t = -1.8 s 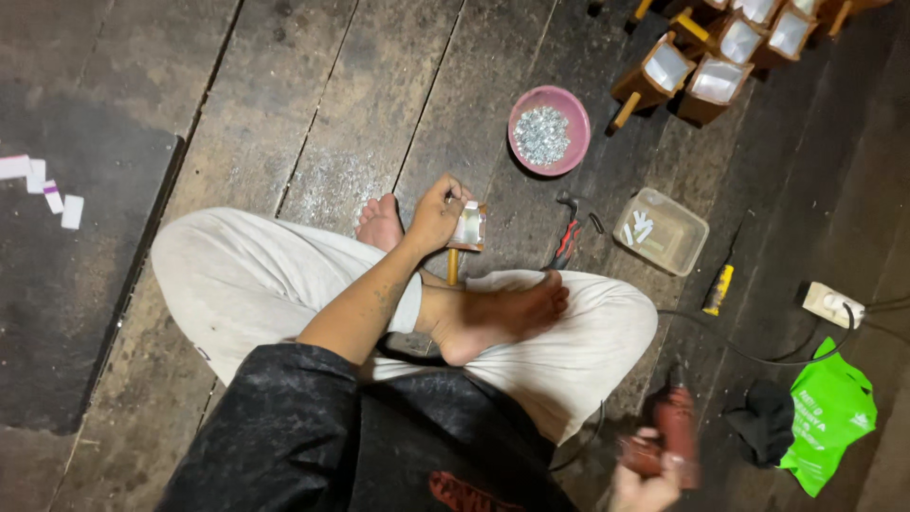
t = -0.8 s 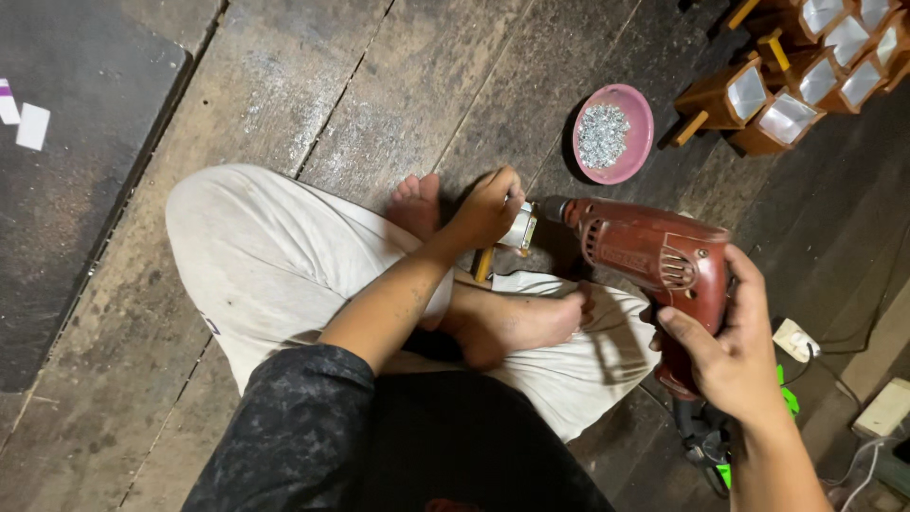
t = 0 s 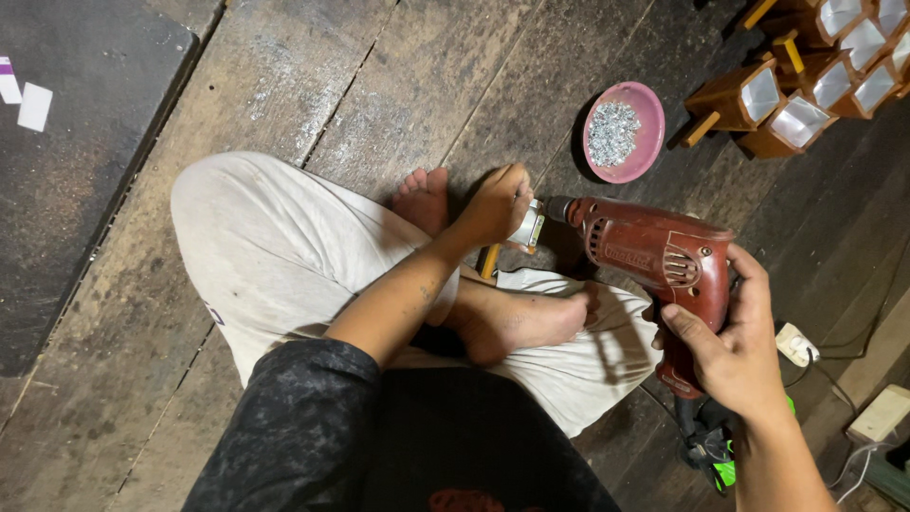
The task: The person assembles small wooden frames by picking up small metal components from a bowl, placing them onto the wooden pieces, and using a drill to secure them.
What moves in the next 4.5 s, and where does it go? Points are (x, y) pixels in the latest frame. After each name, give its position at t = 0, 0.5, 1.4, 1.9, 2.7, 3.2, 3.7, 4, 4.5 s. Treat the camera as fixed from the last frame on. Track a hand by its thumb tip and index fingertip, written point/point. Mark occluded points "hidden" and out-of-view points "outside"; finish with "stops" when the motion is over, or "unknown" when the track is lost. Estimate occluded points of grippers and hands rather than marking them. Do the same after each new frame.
red electric drill: (660, 256) (659, 255) (637, 249) (634, 247) (632, 241) (628, 242) stops
right hand: (671, 311)/(720, 244) (671, 312)/(720, 245) (656, 300)/(700, 239) (662, 303)/(709, 233) (667, 297)/(714, 227) (664, 298)/(712, 228) stops

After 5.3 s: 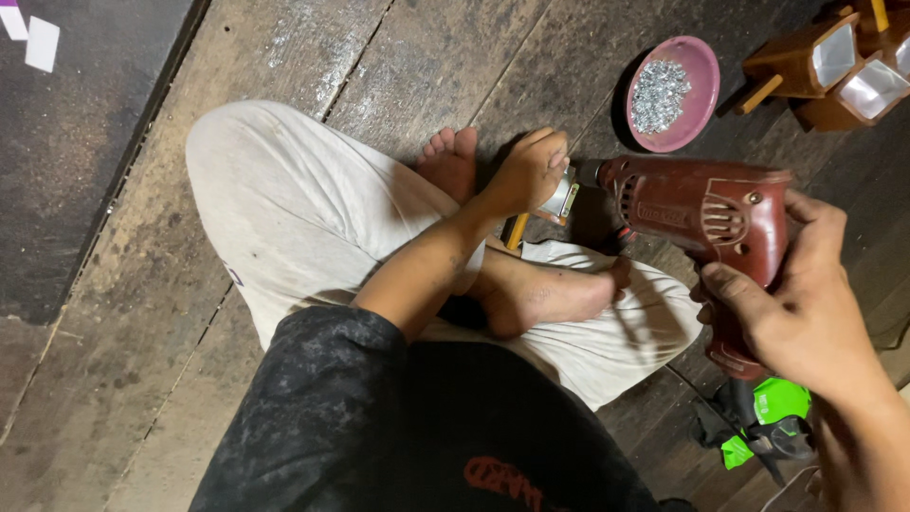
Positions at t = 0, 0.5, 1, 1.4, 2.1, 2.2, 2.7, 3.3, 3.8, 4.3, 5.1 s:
red electric drill: (704, 213) (701, 219) (695, 216) (877, 413) (612, 438) (613, 436) (606, 430) stops
small wooden frame with metal lining and handle: (556, 201) (557, 202) (555, 202) (556, 193) (543, 186) (542, 183) (546, 190) (555, 196) stops
left hand: (561, 161)/(547, 168) (562, 162)/(548, 168) (563, 157)/(550, 168) (564, 160)/(548, 164) (553, 149)/(548, 132) (552, 152)/(546, 135) (553, 155)/(545, 143) (562, 161)/(549, 150) stops
right hand: (715, 273)/(777, 207) (710, 279)/(771, 208) (704, 279)/(763, 206) (809, 426)/(869, 396) (600, 410)/(603, 407) (608, 409)/(608, 407) (719, 151)/(725, 133) (667, 101)/(669, 99) (618, 181)/(630, 175) (598, 190)/(601, 183) (570, 174)/(570, 170)

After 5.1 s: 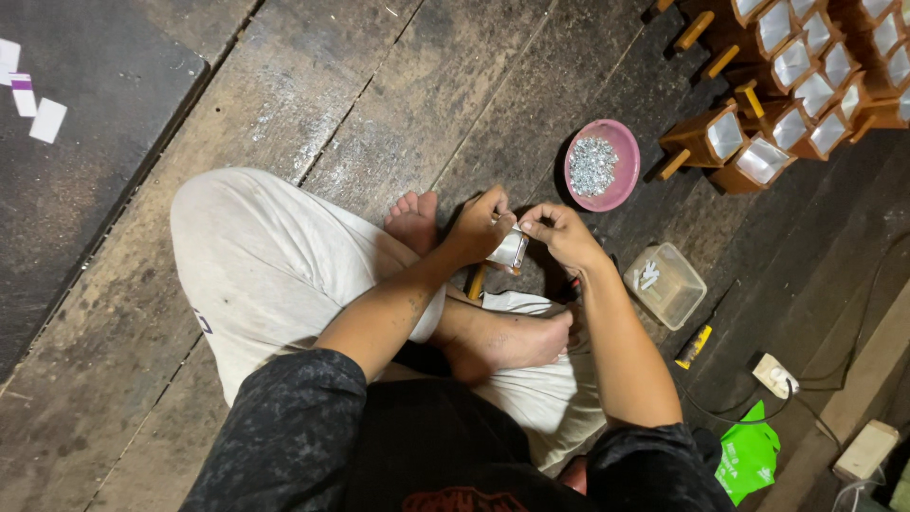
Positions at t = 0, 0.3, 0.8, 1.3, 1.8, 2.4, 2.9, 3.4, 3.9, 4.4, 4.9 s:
small wooden frame with metal lining and handle: (508, 249) (507, 247) (507, 248) (507, 246) (507, 245) (509, 247) (507, 243) (511, 243) (506, 245) (513, 219) (512, 218)
claw hammer with red and black handle: (573, 280) (573, 280) (573, 280) (583, 269) (593, 258) (542, 268) (558, 266) (538, 258) (581, 259) (574, 267) (574, 267)
left hand: (512, 218)/(501, 212) (512, 218)/(501, 213) (511, 217)/(501, 212) (513, 215)/(502, 212) (511, 218)/(502, 210) (511, 215)/(505, 209) (512, 210)/(504, 205) (514, 207)/(503, 210) (502, 229)/(506, 215) (511, 199)/(512, 195) (503, 196)/(513, 185)
right hand: (519, 226)/(518, 223) (517, 225)/(516, 222) (520, 222)/(520, 221) (530, 223)/(540, 215) (582, 264)/(590, 263) (536, 280)/(553, 266) (546, 279)/(560, 264) (542, 285)/(557, 260) (569, 257)/(583, 238) (641, 423)/(657, 431) (560, 494)/(561, 483)

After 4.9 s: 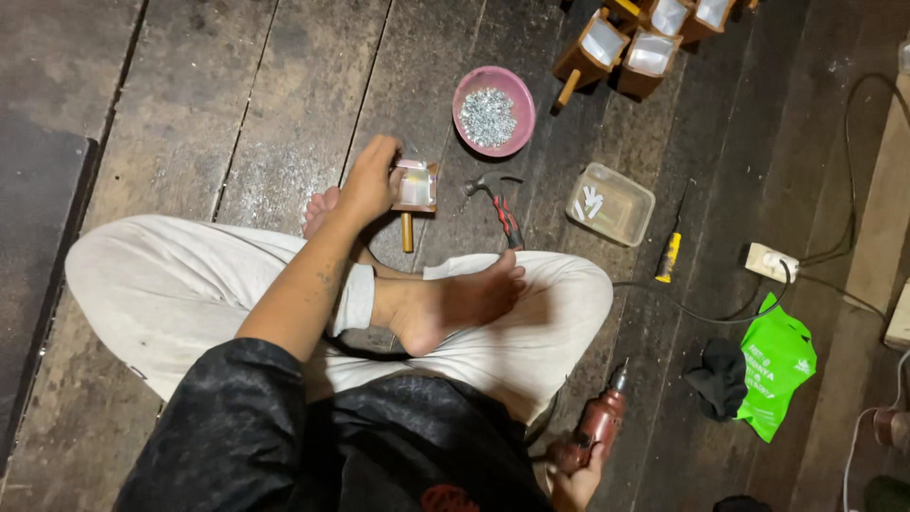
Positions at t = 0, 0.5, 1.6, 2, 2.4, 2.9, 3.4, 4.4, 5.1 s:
red electric drill: (594, 430) (717, 401) (418, 120) (394, 116) (373, 114) (351, 112) (349, 112) (641, 390) (580, 383)
right hand: (585, 447)/(585, 436) (713, 404)/(742, 367) (510, 189)/(533, 121) (500, 189)/(521, 121) (491, 192)/(511, 122) (478, 191)/(498, 123) (481, 190)/(499, 122) (668, 424)/(654, 403) (623, 324)/(643, 319)

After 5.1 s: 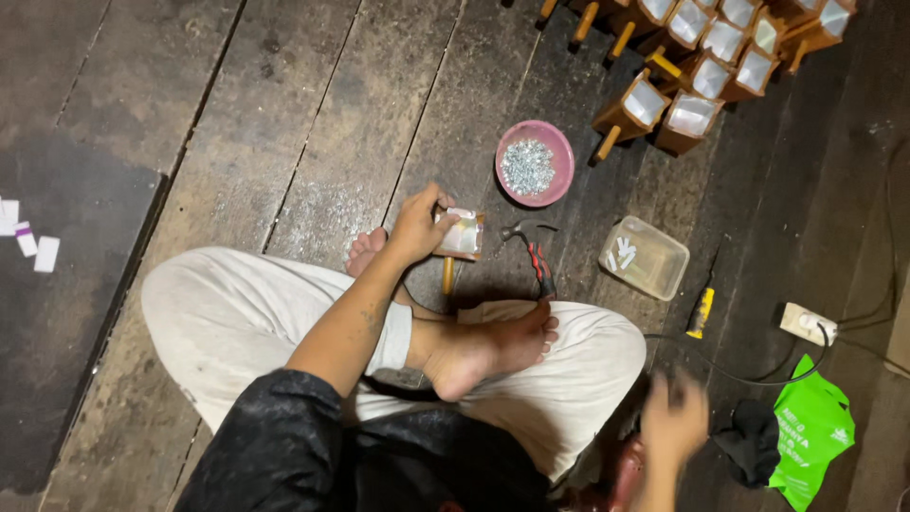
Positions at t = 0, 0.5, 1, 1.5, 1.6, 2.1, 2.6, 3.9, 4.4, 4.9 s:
claw hammer with red and black handle: (536, 259) (536, 259) (536, 259) (536, 259) (536, 259) hidden hidden (485, 245) (477, 243) (487, 244)
right hand: (653, 382)/(674, 379) (539, 177)/(537, 169) (535, 165)/(538, 164) (496, 197)/(495, 194) (480, 207)/(478, 200) (464, 215)/(472, 199) (461, 215)/(474, 187) (486, 257)/(494, 241) stops

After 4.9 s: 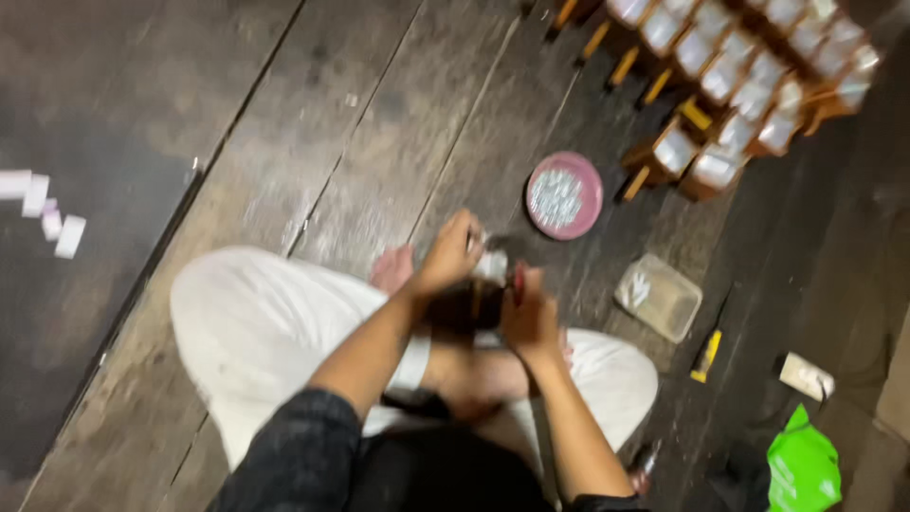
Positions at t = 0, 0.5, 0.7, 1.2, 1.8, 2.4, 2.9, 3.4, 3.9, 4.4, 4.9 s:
small wooden frame with metal lining and handle: (491, 266) (486, 262) (481, 255) (481, 267) (487, 274) (480, 284) stops
claw hammer with red and black handle: (518, 282) (591, 290) (577, 291) (565, 288) stops
left hand: (477, 247)/(474, 238) (477, 244)/(489, 229) (476, 232)/(489, 221) (485, 250)/(505, 245) (508, 269)/(501, 250) (473, 266)/(476, 255) (479, 264)/(480, 259) (482, 266)/(486, 256) (477, 269)/(480, 271) (476, 268)/(484, 253) (479, 268)/(482, 256)
right hand: (510, 292)/(519, 276) (577, 289)/(600, 277) (564, 287)/(582, 280) (643, 294)/(648, 284) (646, 289)/(647, 284) (497, 263)/(494, 248) (492, 264)/(493, 255) (490, 266)/(495, 269) (491, 268)/(498, 273) (490, 270)/(495, 266) (496, 264)/(493, 262)

